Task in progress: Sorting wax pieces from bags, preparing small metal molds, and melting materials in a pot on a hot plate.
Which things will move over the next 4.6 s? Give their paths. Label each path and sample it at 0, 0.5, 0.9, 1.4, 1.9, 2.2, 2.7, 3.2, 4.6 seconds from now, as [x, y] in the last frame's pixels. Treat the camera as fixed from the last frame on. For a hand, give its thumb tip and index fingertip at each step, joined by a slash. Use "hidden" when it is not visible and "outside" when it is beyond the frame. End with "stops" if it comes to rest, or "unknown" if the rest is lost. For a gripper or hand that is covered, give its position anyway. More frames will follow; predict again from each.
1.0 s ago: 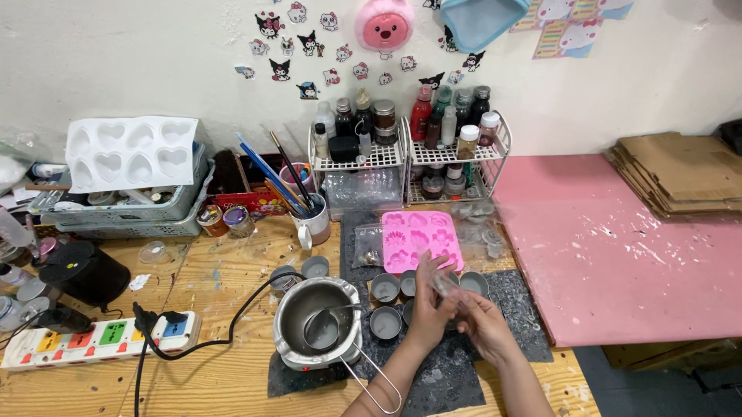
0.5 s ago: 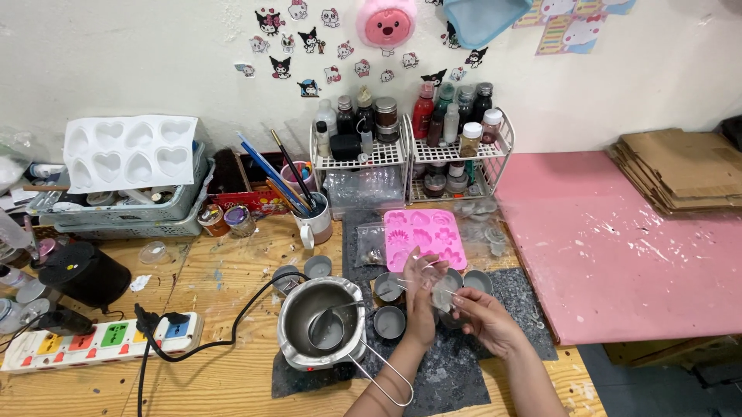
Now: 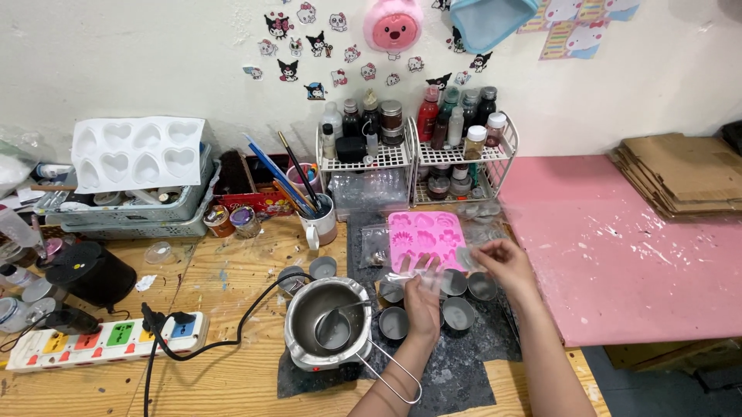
clear plastic sheet: [420, 278] [448, 281] [564, 261] [556, 256] stops
flat gray wax piece: [467, 257] [434, 240] stops
clear plastic sheet: [485, 232] [485, 232] [485, 232] [485, 232] [486, 236] [495, 231] [494, 270] [478, 283] [413, 274]
flat gray wax piece: [494, 233] [494, 233] [494, 233] [494, 233] [490, 238] [496, 242] [473, 275] [459, 275] [481, 296]
left hand: [418, 276]/[411, 252] [433, 273]/[445, 258] [461, 288]/[463, 272] [458, 287]/[462, 278] [453, 285]/[456, 275] [460, 286]/[452, 264] [461, 281]/[457, 262] [463, 299]/[451, 255] [412, 265]/[413, 242]
right hand: [475, 255]/[481, 251] [461, 284]/[458, 284] [573, 284]/[586, 264] [558, 265]/[562, 257] [494, 244]/[496, 236] [514, 235]/[513, 237] [537, 267]/[529, 255] [497, 289]/[496, 280] [484, 293]/[478, 291]

